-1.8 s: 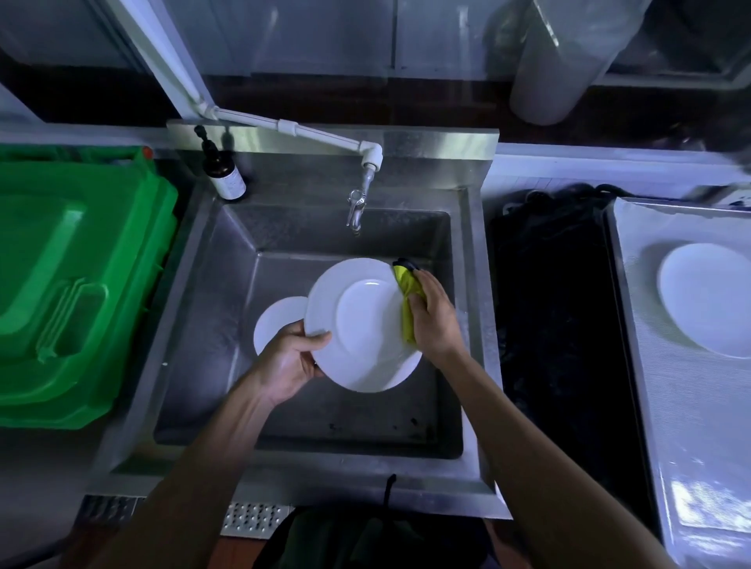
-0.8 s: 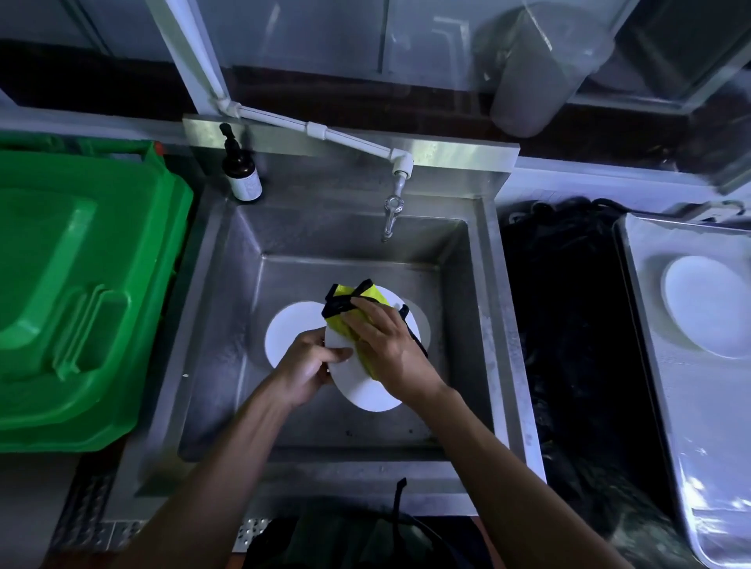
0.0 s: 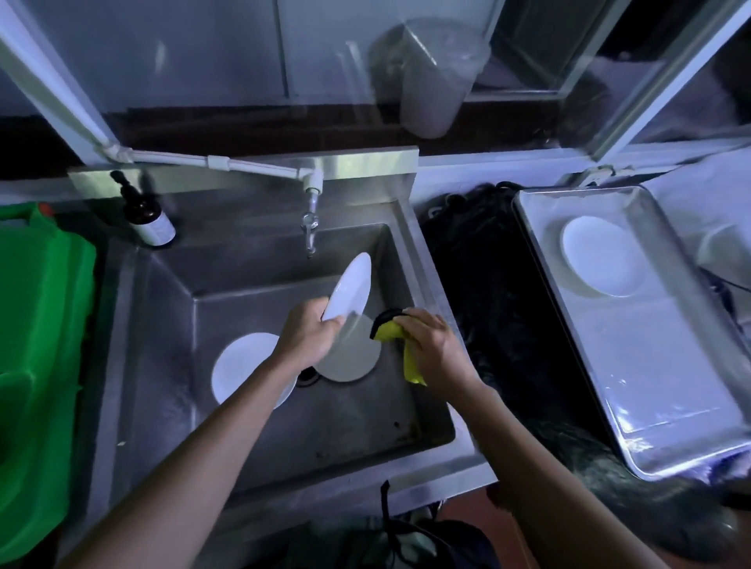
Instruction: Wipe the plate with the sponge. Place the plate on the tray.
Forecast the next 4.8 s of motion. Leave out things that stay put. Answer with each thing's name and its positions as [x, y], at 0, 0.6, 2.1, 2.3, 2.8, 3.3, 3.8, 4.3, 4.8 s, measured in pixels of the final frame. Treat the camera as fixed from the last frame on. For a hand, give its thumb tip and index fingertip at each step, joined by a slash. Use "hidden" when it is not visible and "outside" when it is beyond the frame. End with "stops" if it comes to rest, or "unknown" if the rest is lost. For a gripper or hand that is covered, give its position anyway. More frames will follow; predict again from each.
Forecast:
yellow and black sponge cloth: [399, 340] [568, 316] [656, 336] [656, 332] [549, 287] [378, 312] [358, 323] [351, 330] [357, 327]
white plate: [349, 293] [513, 243] [585, 258] stops
left hand: [338, 317]/[329, 327] [529, 264]/[550, 251] [583, 291]/[613, 275] [586, 292]/[600, 282] [466, 315]/[469, 311] [327, 348]/[325, 339] [320, 340]/[315, 333] [317, 341]/[320, 336] [324, 351]/[318, 347]
right hand: [417, 343]/[391, 321] [588, 319]/[562, 293] [672, 347]/[660, 321] [675, 345]/[658, 319] [564, 291]/[548, 264] [399, 314]/[383, 294] [373, 323]/[361, 306] [366, 331]/[355, 316] [372, 327]/[359, 313]

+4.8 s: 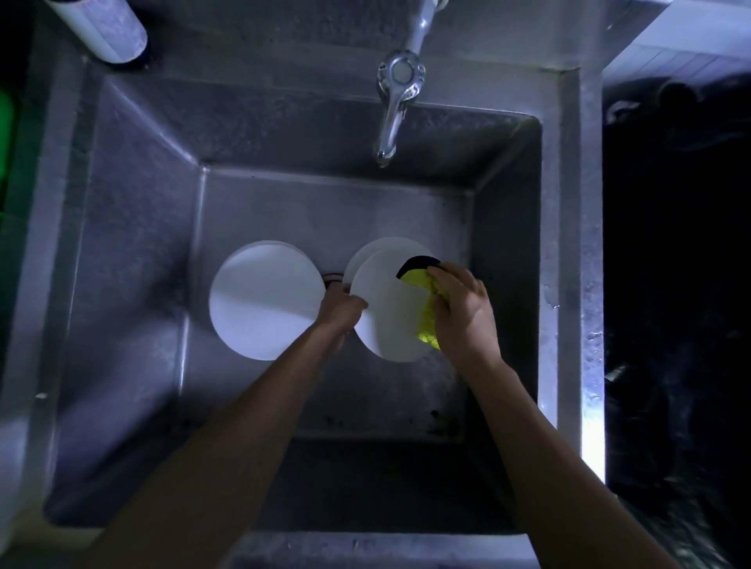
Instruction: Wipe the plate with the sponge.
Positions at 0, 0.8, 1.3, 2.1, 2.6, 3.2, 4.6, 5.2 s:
yellow and black sponge cloth: [422, 293] [436, 347] [412, 356] [376, 286] [462, 256] [409, 357] [443, 301] [358, 391]
white plate: [399, 304] [406, 339] [441, 373] [418, 397] [400, 360] [402, 349] [367, 338] [355, 324]
left hand: [363, 303]/[357, 291] [369, 369]/[377, 326] [381, 432]/[394, 372] [330, 455]/[356, 377] [330, 444]/[342, 363] [325, 426]/[351, 368] [321, 432]/[317, 362] [283, 384]/[293, 340]
right hand: [447, 302]/[432, 271] [463, 364]/[437, 319] [427, 423]/[399, 365] [392, 347]/[352, 265] [456, 318]/[446, 248] [423, 442]/[383, 362] [416, 367]/[418, 281] [343, 449]/[342, 363]

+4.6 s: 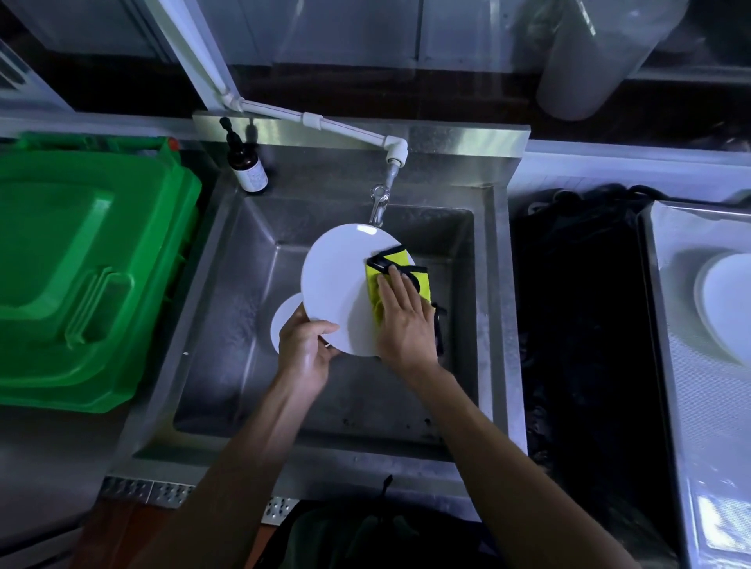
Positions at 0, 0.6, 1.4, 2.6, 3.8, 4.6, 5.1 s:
yellow and black sponge cloth: [397, 282] [354, 307] [421, 314] [411, 296] [441, 296] [394, 328] [397, 306]
white plate: [359, 290] [354, 284] [370, 298] [394, 336] [396, 298] [375, 303] [375, 285]
left hand: [337, 329]/[337, 303] [323, 307]/[328, 293] [343, 320]/[337, 301] [366, 321]/[394, 306] [372, 294]/[386, 301] [367, 317]/[364, 300] [362, 305]/[363, 287]
right hand: [385, 314]/[385, 273] [346, 330]/[348, 297] [420, 306]/[440, 277] [410, 293]/[408, 272] [455, 298]/[454, 278] [401, 328]/[387, 306] [398, 321]/[391, 296]

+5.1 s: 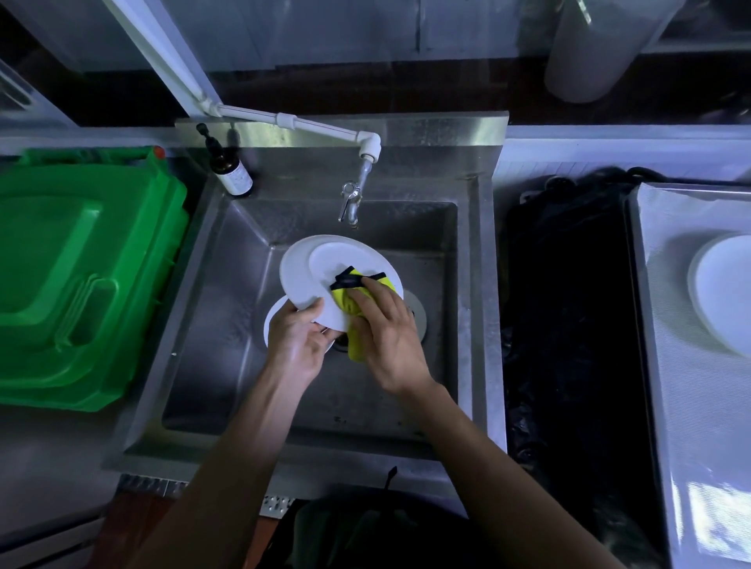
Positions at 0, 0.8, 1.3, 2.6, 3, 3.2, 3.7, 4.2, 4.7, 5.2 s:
yellow and black sponge cloth: [358, 303] [396, 287] [365, 270] [374, 290] [384, 302] [366, 305] [309, 312] [336, 300] [327, 293] [281, 287]
white plate: [340, 283] [350, 302] [368, 331] [357, 329] [352, 316] [342, 309] [305, 295] [298, 296] [297, 326] [302, 341]
left hand: [326, 303]/[330, 285] [318, 329]/[328, 306] [341, 347]/[353, 328] [334, 351]/[342, 326] [334, 342]/[339, 315] [330, 332]/[334, 309] [285, 314]/[294, 301] [258, 317]/[270, 303] [242, 342]/[258, 330] [259, 342]/[278, 331]
right hand: [358, 318]/[353, 293] [406, 281]/[401, 260] [376, 276]/[366, 253] [384, 291]/[377, 268] [395, 306]/[391, 283] [373, 318]/[363, 296] [307, 334]/[302, 308] [343, 311]/[344, 287] [334, 298]/[335, 269] [291, 311]/[274, 277]

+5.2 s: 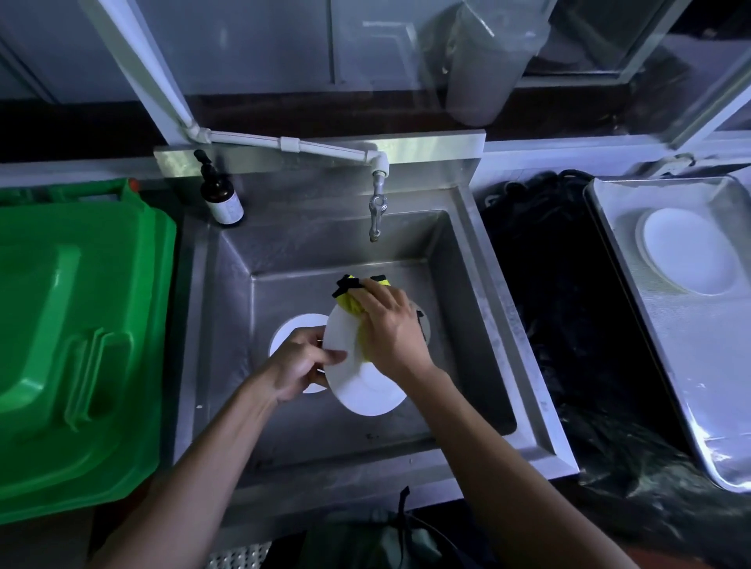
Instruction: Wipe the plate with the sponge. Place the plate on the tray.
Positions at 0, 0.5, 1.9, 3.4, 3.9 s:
yellow and black sponge cloth: [358, 298] [441, 290] outside [656, 305] [428, 309]
white plate: [366, 352] [425, 306] [710, 247] [694, 253] [694, 253]
left hand: [346, 357]/[356, 344] [414, 314]/[421, 303] [692, 269]/[722, 266] [551, 296]/[555, 290] [377, 335]/[381, 332]
right hand: [374, 320]/[348, 289] [460, 303]/[438, 283] outside [675, 309]/[665, 280] [448, 316]/[430, 294]

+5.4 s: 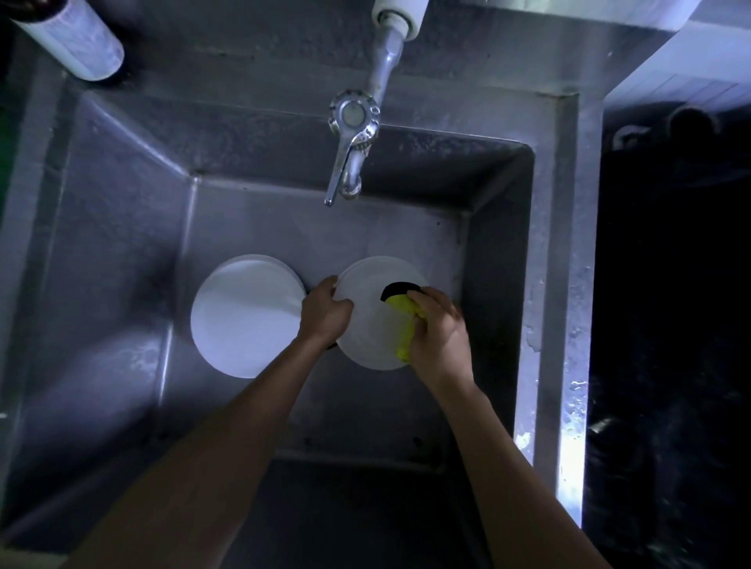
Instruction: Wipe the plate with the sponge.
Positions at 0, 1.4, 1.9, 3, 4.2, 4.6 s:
yellow and black sponge cloth: [405, 314] [314, 438] [212, 488] [339, 427] [325, 437] [347, 378]
white plate: [381, 312] [362, 412] [309, 454] [221, 469] [230, 422] [250, 461]
left hand: [345, 304]/[349, 288] [280, 456]/[310, 413] [189, 518]/[229, 468] [102, 565]/[127, 500] [122, 521]/[146, 456] [131, 562]/[172, 499]
right hand: [425, 323]/[412, 293] [319, 475]/[315, 417] [221, 557]/[177, 484] [315, 483]/[338, 396] [305, 479]/[326, 409] [364, 422]/[382, 344]

